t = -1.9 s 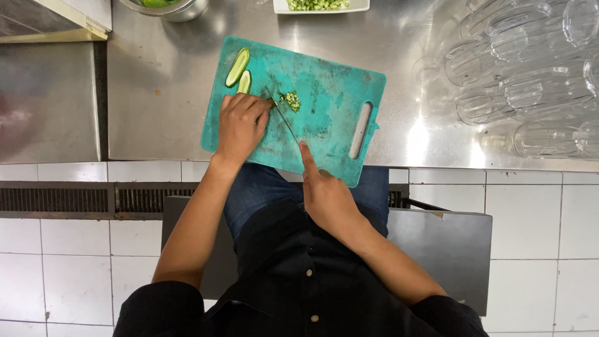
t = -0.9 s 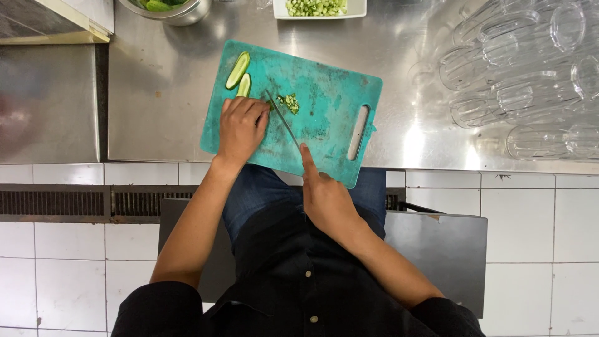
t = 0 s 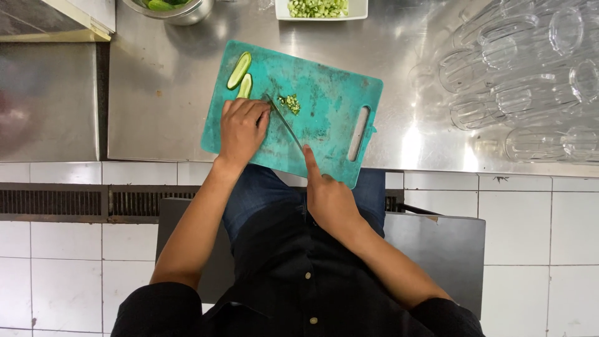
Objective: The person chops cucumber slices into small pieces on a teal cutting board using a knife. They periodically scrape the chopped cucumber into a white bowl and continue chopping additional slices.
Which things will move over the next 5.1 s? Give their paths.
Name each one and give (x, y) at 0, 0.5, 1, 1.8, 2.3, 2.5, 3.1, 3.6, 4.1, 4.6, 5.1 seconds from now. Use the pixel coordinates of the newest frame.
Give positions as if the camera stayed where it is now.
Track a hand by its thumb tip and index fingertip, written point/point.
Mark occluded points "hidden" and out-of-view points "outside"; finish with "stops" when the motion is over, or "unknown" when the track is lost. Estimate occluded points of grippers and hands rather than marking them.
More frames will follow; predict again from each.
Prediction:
right hand: (313, 184)/(307, 148) (306, 183)/(302, 148) (306, 182)/(300, 147) (314, 178)/(311, 145) (310, 179)/(305, 145) (306, 182)/(301, 148) (302, 182)/(294, 146) (316, 184)/(310, 148) stops

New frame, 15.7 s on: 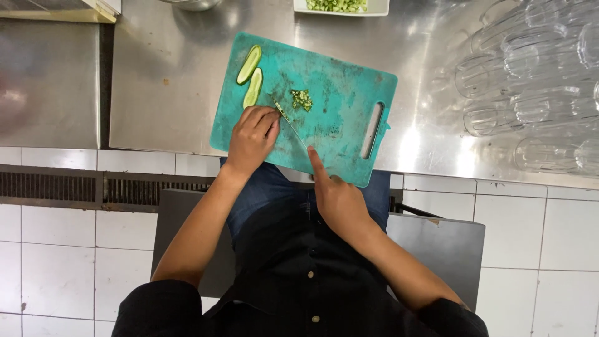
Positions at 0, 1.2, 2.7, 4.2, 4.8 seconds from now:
kitchen knife with wooden handle: (305, 147) (334, 147) (364, 144) (321, 158) (319, 159)
left hand: (277, 116)/(279, 115) (313, 148)/(331, 129) (294, 111)/(298, 83) (274, 116)/(274, 115) (274, 116)/(276, 117)
right hand: (318, 182)/(311, 150) (348, 181)/(355, 165) (377, 185)/(389, 167) (338, 196)/(337, 171) (333, 196)/(331, 171)

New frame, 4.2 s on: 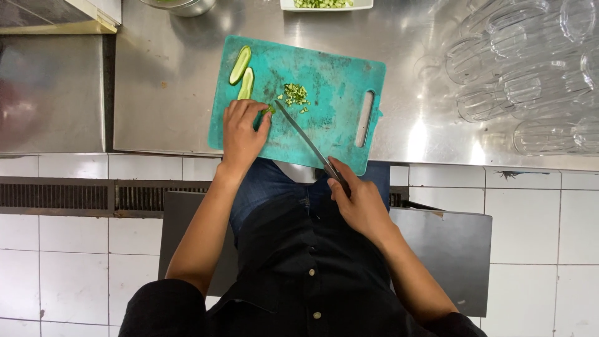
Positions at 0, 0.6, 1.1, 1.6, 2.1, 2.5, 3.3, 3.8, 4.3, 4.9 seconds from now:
kitchen knife with wooden handle: (314, 148) (311, 148) (304, 149) (304, 149) (307, 147) (305, 142) (301, 149) stops
right hand: (331, 184)/(330, 161) (327, 184)/(324, 160) (323, 184)/(315, 160) (321, 185)/(313, 158) (326, 181)/(316, 153) (325, 181)/(319, 153) (318, 182)/(311, 153) stops

